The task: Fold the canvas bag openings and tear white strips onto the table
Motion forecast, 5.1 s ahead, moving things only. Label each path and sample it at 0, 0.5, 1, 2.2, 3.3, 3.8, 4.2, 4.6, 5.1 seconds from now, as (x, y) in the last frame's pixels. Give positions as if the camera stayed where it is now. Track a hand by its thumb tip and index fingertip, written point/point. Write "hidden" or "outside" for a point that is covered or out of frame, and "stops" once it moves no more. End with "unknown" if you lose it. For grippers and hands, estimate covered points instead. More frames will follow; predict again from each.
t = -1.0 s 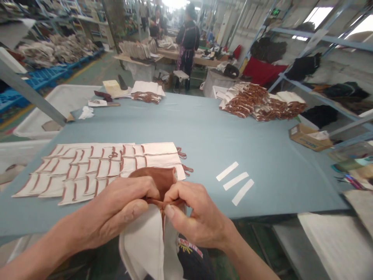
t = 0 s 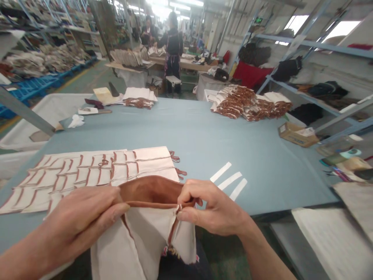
cream canvas bag with brown lining: (147, 227) (168, 232) (167, 235) (160, 241) (165, 241) (164, 239) (164, 238) (164, 232) (161, 223)
left hand: (121, 203)/(116, 218) (155, 203)/(159, 213) (157, 203)/(155, 219) (159, 215)/(153, 226) (151, 206)/(147, 220) (152, 206)/(158, 215) (145, 213)/(159, 217) (148, 203)/(155, 211) (146, 195)/(152, 203)
right hand: (175, 211)/(184, 215) (165, 214)/(178, 216) (169, 208)/(173, 208) (164, 217)/(165, 211) (170, 205)/(168, 211) (169, 211)/(176, 212) (163, 219)/(166, 217) (167, 211)/(170, 213) (166, 201)/(166, 206)

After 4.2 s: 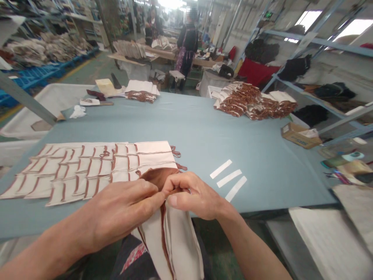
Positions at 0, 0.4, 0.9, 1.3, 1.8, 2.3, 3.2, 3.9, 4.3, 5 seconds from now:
cream canvas bag with brown lining: (166, 226) (165, 220) (163, 211) (160, 206) (163, 199) (166, 197) (162, 194) (162, 191) (160, 187) (152, 190)
left hand: (147, 201)/(160, 206) (150, 191)/(157, 199) (148, 184)/(153, 192) (149, 184)/(152, 189) unknown
right hand: (165, 207)/(167, 205) (168, 200)/(172, 202) (168, 190)/(168, 195) (168, 188)/(164, 191) (169, 184)/(169, 187) (165, 185)/(166, 185) (166, 180)/(167, 184) (166, 179)/(167, 181) (169, 185)/(167, 185) (170, 177)/(176, 176)

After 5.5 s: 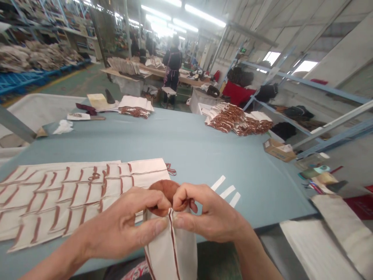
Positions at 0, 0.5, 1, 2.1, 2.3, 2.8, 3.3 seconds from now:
cream canvas bag with brown lining: (170, 237) (166, 253) (167, 270) outside outside outside outside
left hand: (165, 215)/(166, 221) (162, 213)/(171, 227) (167, 228)/(154, 254) (173, 244)/(159, 273) (184, 258)/(163, 279) (177, 270)/outside (173, 247)/outside
right hand: (169, 224)/(178, 217) (171, 231)/(178, 219) (165, 257)/(177, 227) (174, 260)/(184, 250) (174, 273)/(187, 257) (171, 272)/(180, 268) (178, 240)/(177, 251)

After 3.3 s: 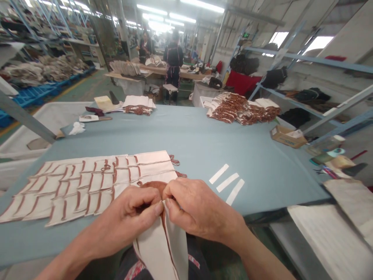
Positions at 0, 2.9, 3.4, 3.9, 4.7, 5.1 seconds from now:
cream canvas bag with brown lining: (162, 237) hidden hidden hidden hidden (162, 196)
white strip: (219, 173) (219, 173) (220, 170) (206, 164) (175, 182) (168, 182)
right hand: (170, 199)/(169, 207) (218, 180)/(221, 180) (215, 173)/(217, 172) (212, 161)/(210, 165) (193, 182)/(193, 190) (190, 174)/(192, 182)

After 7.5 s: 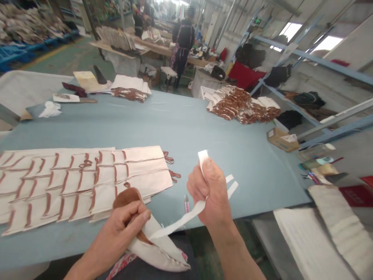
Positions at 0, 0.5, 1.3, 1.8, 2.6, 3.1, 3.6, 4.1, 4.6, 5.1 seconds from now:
cream canvas bag with brown lining: (149, 235) (175, 231) (157, 249) (157, 247) (145, 253) (138, 249) (140, 248) (140, 246) (134, 240) (128, 214)
white strip: (195, 210) (194, 195) (161, 230) (157, 216) (158, 233) (146, 209) (154, 212) (164, 213) (156, 220) (153, 224)
left hand: (152, 208)/(143, 226) (183, 214)/(182, 182) (162, 218)/(170, 224) (168, 229)/(159, 255) (153, 222)/(139, 245) (152, 212)/(144, 232) (133, 209)/(146, 238) (123, 212)/(130, 245) (130, 239)/(124, 265) (135, 196)/(137, 215)
right hand: (203, 158)/(201, 179) (216, 140)/(209, 156) (188, 194)/(188, 186) (163, 213)/(162, 223) (155, 216)/(158, 223) (151, 223)/(146, 216) (157, 214)/(151, 215) (166, 200)/(163, 212) (157, 207)/(156, 220) (148, 211)/(146, 225)

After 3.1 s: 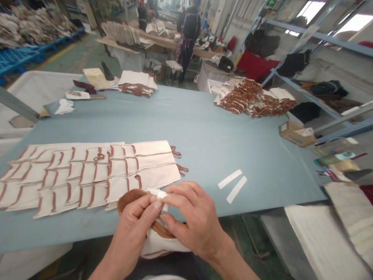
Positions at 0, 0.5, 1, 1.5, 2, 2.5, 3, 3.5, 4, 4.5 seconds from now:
cream canvas bag with brown lining: (154, 233) (156, 232) (155, 231) (148, 226) (144, 201) (151, 205) (153, 208) (154, 209) (153, 205) (148, 199)
white strip: (160, 197) (167, 200) (175, 202) (167, 209) (166, 212) (163, 216) (164, 220) (175, 203) (172, 200) (172, 202)
left hand: (166, 200)/(158, 219) (148, 196)/(160, 224) (138, 199)/(146, 230) (145, 225)/(141, 248) (149, 185)/(151, 203) (151, 180)/(148, 203) (152, 186)/(154, 203) (154, 187)/(151, 210) (159, 197)/(157, 205) (159, 195)/(159, 203)
right hand: (165, 210)/(161, 203) (170, 202)/(165, 203) (178, 190)/(174, 202) (169, 197)/(167, 210) (163, 198)/(161, 211) (165, 184)/(164, 195) (167, 190)/(164, 199) (168, 190)/(163, 200) stops

